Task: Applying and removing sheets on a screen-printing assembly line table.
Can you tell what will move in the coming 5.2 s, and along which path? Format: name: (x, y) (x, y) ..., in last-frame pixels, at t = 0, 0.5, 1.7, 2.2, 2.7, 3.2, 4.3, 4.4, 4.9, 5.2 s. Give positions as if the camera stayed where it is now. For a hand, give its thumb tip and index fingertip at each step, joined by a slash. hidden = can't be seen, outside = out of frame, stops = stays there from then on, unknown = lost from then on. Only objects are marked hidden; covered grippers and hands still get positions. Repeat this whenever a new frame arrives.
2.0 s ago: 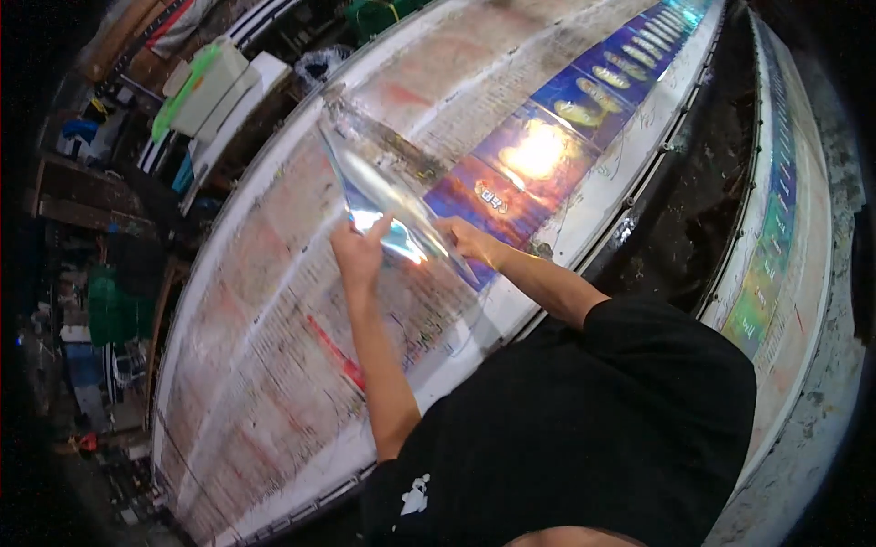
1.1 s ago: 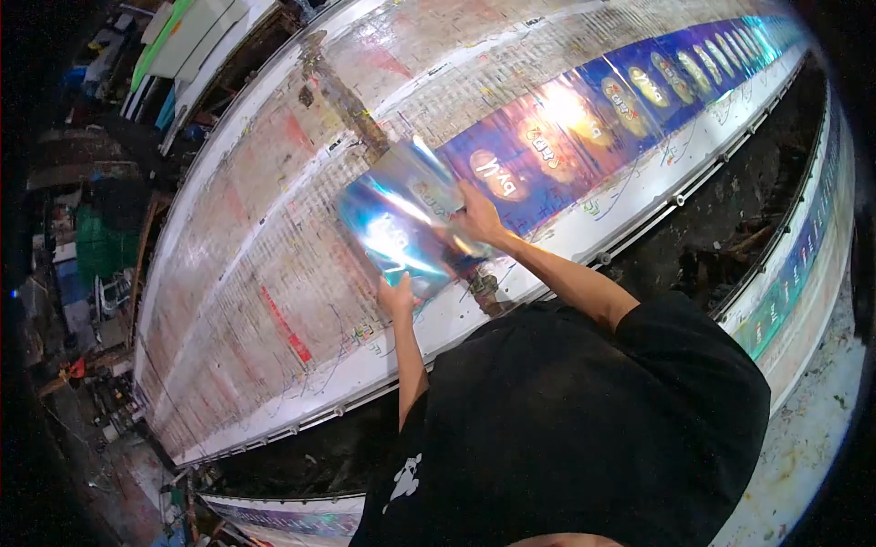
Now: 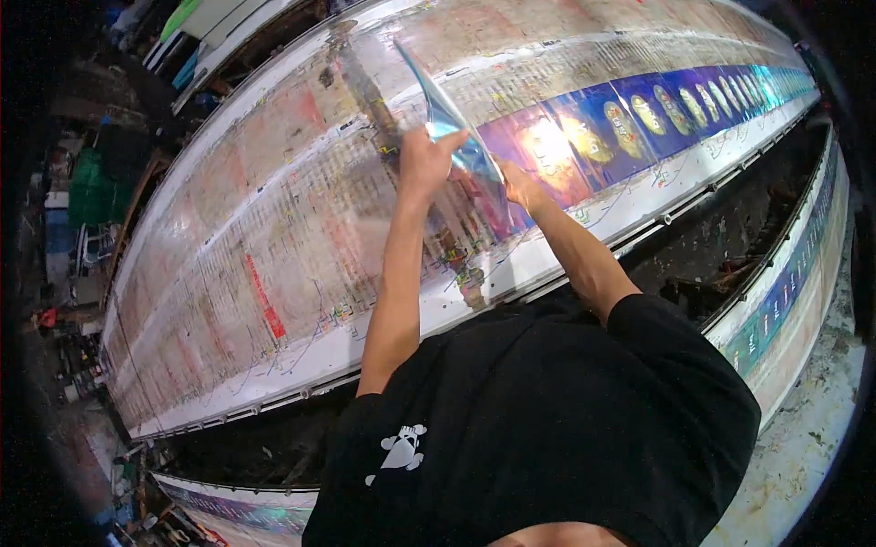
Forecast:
stack of holographic printed sheets: (458, 137) (532, 164) (571, 87) (603, 138) (591, 144) (621, 122) (649, 118) (648, 122) (687, 79) (712, 65)
left hand: (467, 137)/(464, 142) (510, 203)/(496, 204) (608, 97)/(595, 106) (591, 177)/(577, 187) (574, 186)/(553, 197) (640, 112)/(634, 122) (640, 151)/(634, 162) (641, 153)/(635, 164) (720, 81)/(712, 81) (726, 78)/(716, 78)
right hand: (481, 166)/(471, 163) (571, 158)/(569, 147) (582, 127)/(573, 128) (628, 132)/(628, 126) (630, 139)/(633, 129) (639, 132)/(639, 133) (673, 118)/(673, 116) (673, 121)/(672, 120) (686, 105)/(683, 109) (722, 84)/(716, 78)

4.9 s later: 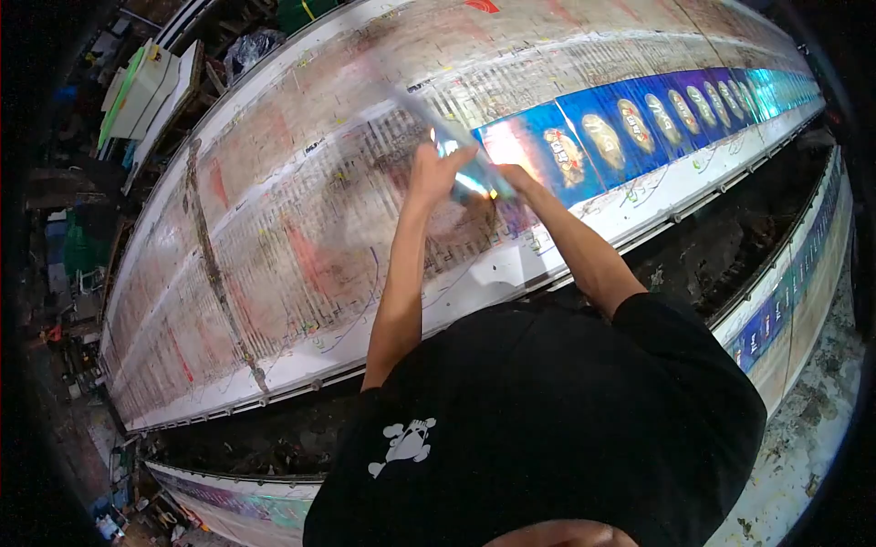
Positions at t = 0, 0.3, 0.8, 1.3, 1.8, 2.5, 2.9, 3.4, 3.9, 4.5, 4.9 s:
stack of holographic printed sheets: (452, 148) (502, 104) (515, 168) (518, 166) (526, 160) (549, 128) (539, 161) (520, 175) (529, 166) (574, 81) (605, 84)
left hand: (466, 152)/(459, 154) (485, 140)/(472, 143) (490, 217)/(468, 227) (489, 217)/(489, 227) (498, 205)/(497, 211) (537, 125)/(532, 136) (501, 207)/(495, 222) (492, 222)/(467, 225) (514, 208)/(510, 219) (609, 66)/(605, 74) (606, 109)/(600, 116)
right hand: (489, 171)/(487, 176) (554, 121)/(553, 109) (568, 157)/(571, 143) (573, 157)/(576, 145) (573, 159)/(573, 155) (567, 140)/(565, 144) (575, 154)/(570, 148) (573, 162)/(571, 154) (576, 159)/(575, 153) (584, 125)/(570, 126) (641, 101)/(639, 95)

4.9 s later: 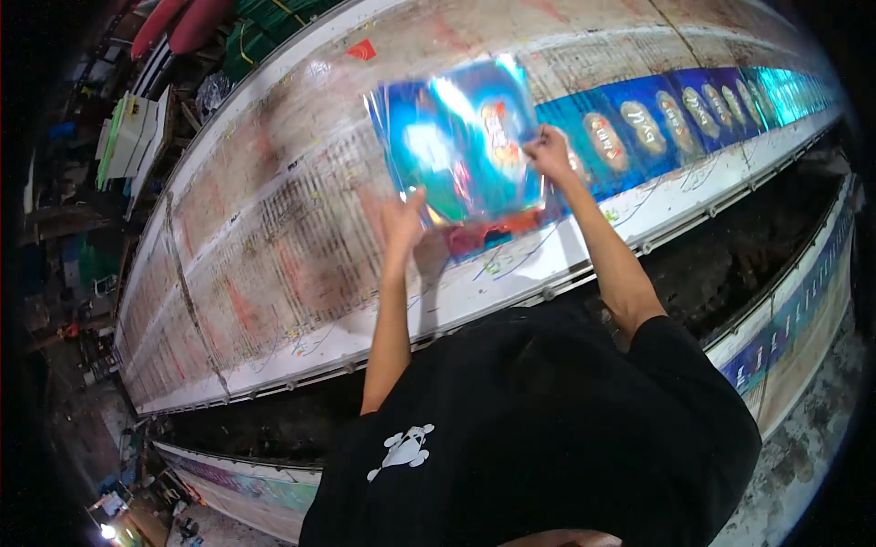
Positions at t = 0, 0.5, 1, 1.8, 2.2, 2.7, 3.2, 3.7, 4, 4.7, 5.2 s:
stack of holographic printed sheets: (456, 142) (482, 186) (486, 177) (578, 140) (570, 152) (587, 134) (657, 64) (646, 131) (641, 127) (645, 130) (655, 122)
left hand: (427, 187)/(426, 193) (444, 236)/(437, 249) (462, 213)/(454, 220) (557, 181)/(542, 189) (534, 199)/(526, 217) (581, 150)/(578, 163) (657, 77)/(650, 89) (627, 167)/(618, 178) (619, 169)/(601, 175) (635, 164)/(623, 179) (635, 147)/(619, 146)
right hand: (529, 147)/(531, 137) (531, 178)/(545, 161) (533, 173)/(543, 165) (621, 140)/(622, 133) (618, 151)/(622, 137) (614, 145)/(614, 138) (678, 91)/(672, 82) (680, 125)/(678, 113) (682, 127)/(685, 113) (677, 128)/(674, 120) (682, 129)/(679, 124)

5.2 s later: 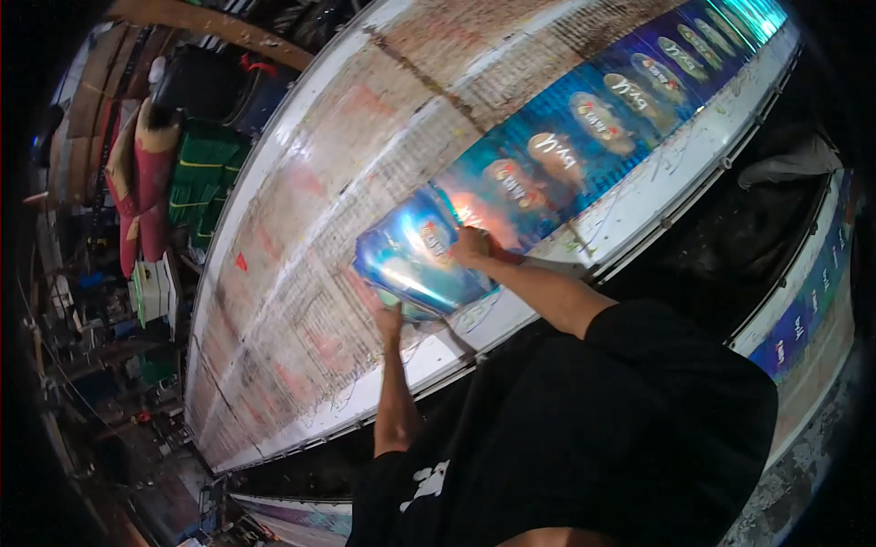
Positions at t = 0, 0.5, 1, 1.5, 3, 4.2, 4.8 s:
stack of holographic printed sheets: (423, 254) (427, 198) (478, 187) (485, 207) (530, 124) (425, 224) (489, 214)
left hand: (400, 297)/(390, 299) (413, 208)/(416, 230) (468, 240)/(465, 259) (480, 251)/(468, 257) (530, 135)/(521, 136) (449, 259)/(439, 253) (480, 265)/(468, 281)
right hand: (458, 245)/(464, 232) (468, 222)/(461, 217) (528, 163)/(521, 138) (524, 182)/(515, 163) (571, 138)/(568, 129) (478, 174)/(472, 158) (529, 177)/(525, 163)

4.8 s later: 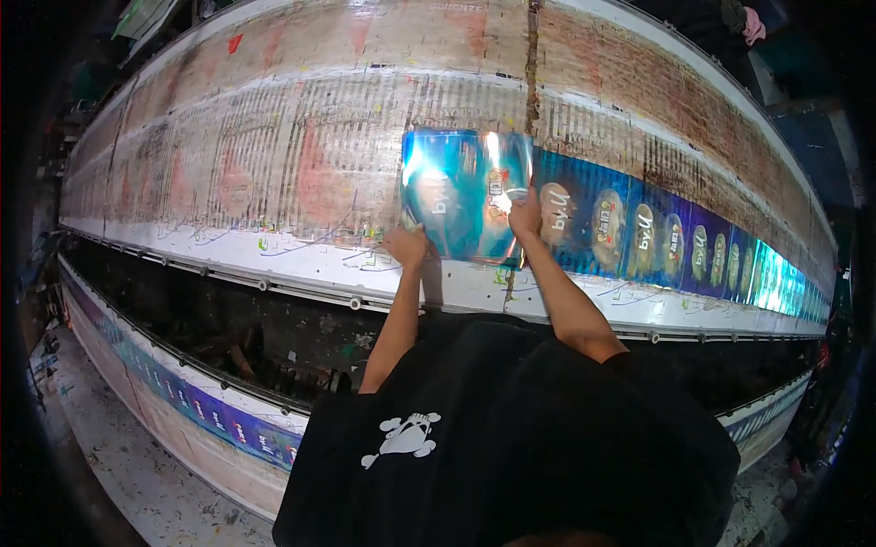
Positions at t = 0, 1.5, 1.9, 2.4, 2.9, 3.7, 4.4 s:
stack of holographic printed sheets: (465, 196) (503, 142) (457, 225) (442, 170) (442, 189) (423, 185) (455, 135)
left hand: (420, 225)/(399, 228) (463, 135)/(465, 144) (388, 268)/(380, 269) (406, 213)/(398, 208) (397, 188)/(393, 180) (392, 189)/(386, 175) (419, 151)/(420, 149)
right hand: (522, 201)/(529, 189) (518, 195)/(504, 190) (480, 233)/(493, 220) (505, 203)/(512, 190) (499, 196)/(510, 180) (441, 166)/(439, 160) (515, 145)/(518, 142)

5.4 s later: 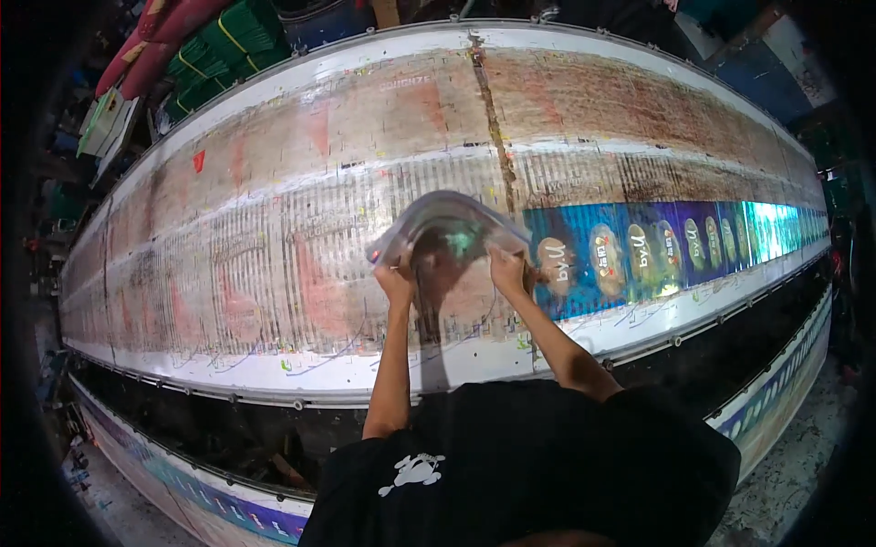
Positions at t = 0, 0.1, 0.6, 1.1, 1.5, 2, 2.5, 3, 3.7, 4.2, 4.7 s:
stack of holographic printed sheets: (449, 226) (445, 214) (433, 78) (430, 81) (420, 68) stops
holographic printed sheet: (580, 263) (580, 263) (580, 263) (580, 263) (580, 263) (580, 263) (563, 252) (597, 263) (658, 245) (655, 248) (673, 233)
holographic printed sheet: (656, 252) (656, 252) (656, 252) (656, 252) (656, 252) (656, 252) (656, 252) (656, 252) (656, 252) (655, 250) (680, 236)
left hand: (414, 245)/(407, 238) (405, 237)/(399, 232) (387, 74)/(382, 77) (394, 76)/(364, 74) (504, 299)/(496, 297) (536, 306)/(520, 318) (517, 287)/(521, 290) (564, 271)/(565, 273) (598, 284)/(589, 284) (611, 283)/(611, 295) (698, 239)/(692, 249)
right hand: (492, 247)/(498, 242) (494, 235)/(498, 230) (473, 64)/(478, 66) (470, 62)/(479, 53) (560, 283)/(568, 275) (601, 311)/(601, 310) (598, 303)/(582, 319) (612, 260)/(613, 261) (675, 273)/(674, 273) (671, 273)/(672, 278) (679, 255)/(677, 259)

